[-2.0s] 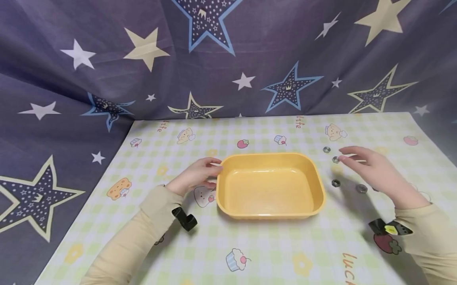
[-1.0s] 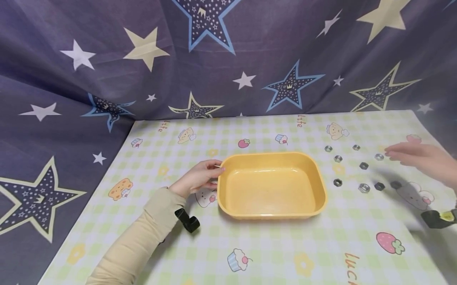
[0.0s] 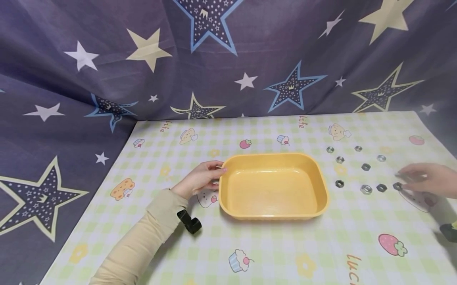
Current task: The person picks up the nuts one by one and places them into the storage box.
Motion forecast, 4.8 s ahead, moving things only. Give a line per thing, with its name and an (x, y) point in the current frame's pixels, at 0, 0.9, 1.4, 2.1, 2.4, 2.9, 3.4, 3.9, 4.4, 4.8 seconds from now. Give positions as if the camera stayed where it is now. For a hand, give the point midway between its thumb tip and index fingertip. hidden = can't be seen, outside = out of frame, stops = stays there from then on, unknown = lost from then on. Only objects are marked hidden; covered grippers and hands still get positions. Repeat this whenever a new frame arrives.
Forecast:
black hex nut: (398, 186) (398, 186) (398, 187) (397, 186) (398, 186) (397, 186) (398, 176) (387, 165) (361, 153) (331, 148)
right hand: (392, 180) (389, 187) (388, 188) (387, 187) (388, 188) (388, 188) (388, 177) (379, 166) (354, 155) (323, 150)

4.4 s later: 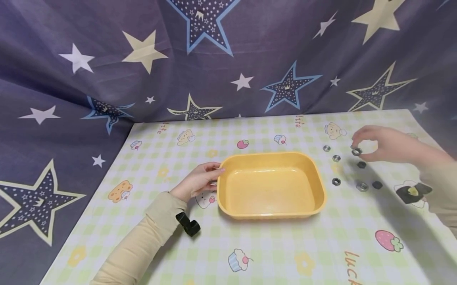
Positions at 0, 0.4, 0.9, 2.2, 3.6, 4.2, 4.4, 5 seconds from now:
black hex nut: (356, 151) (326, 147) (283, 154) (245, 184) stops
right hand: (349, 154) (319, 149) (277, 154) (240, 186) (242, 187) (241, 187) (242, 185) (249, 164)

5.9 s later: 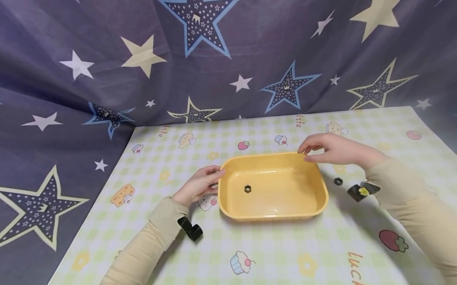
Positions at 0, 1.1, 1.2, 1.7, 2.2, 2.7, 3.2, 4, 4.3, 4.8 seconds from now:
right hand: (294, 157) (348, 166) (353, 166) (367, 175) (371, 182) (373, 187) (372, 186) (371, 186) (372, 186) (374, 180)

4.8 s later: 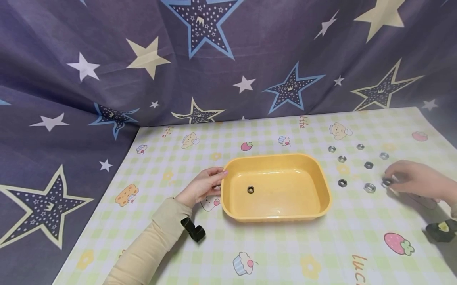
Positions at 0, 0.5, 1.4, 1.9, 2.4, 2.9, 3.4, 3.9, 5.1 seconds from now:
black hex nut: (387, 182) (390, 178) (388, 171) (372, 159) (353, 155) (328, 148) (304, 149) (270, 158) (241, 191)
right hand: (379, 182) (380, 178) (381, 171) (365, 161) (347, 156) (322, 150) (298, 151) (265, 159) (238, 192)

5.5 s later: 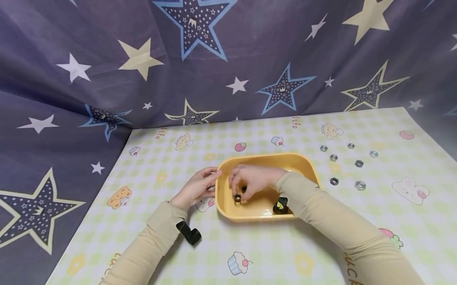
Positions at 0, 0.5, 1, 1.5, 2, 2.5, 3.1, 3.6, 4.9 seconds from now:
right hand: (233, 199) (236, 200) (235, 200) (234, 199) (230, 186) (241, 171) (281, 163) (319, 167) (354, 184)

